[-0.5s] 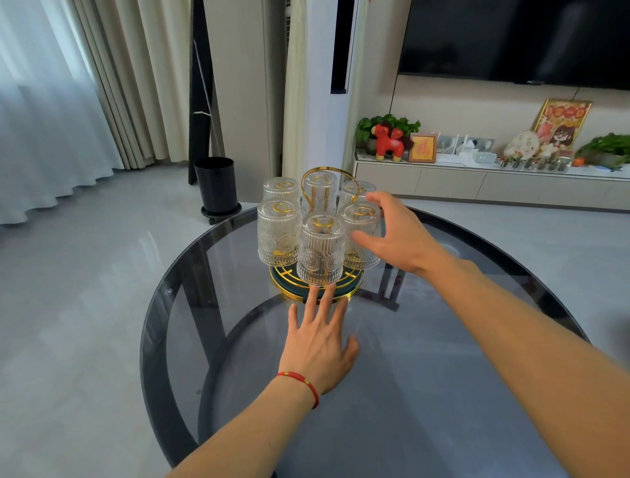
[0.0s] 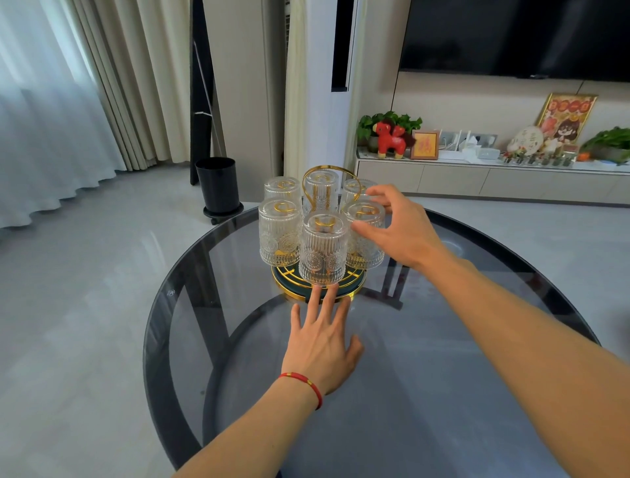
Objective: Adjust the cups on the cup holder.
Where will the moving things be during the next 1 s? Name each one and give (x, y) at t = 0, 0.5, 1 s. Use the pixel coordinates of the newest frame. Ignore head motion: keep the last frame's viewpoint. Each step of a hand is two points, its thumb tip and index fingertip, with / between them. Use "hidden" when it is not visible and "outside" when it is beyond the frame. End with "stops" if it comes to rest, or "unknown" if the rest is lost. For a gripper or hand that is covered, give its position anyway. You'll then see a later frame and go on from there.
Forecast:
right hand: (350, 223)/(367, 191) (362, 222)/(379, 190) (363, 226)/(381, 192)

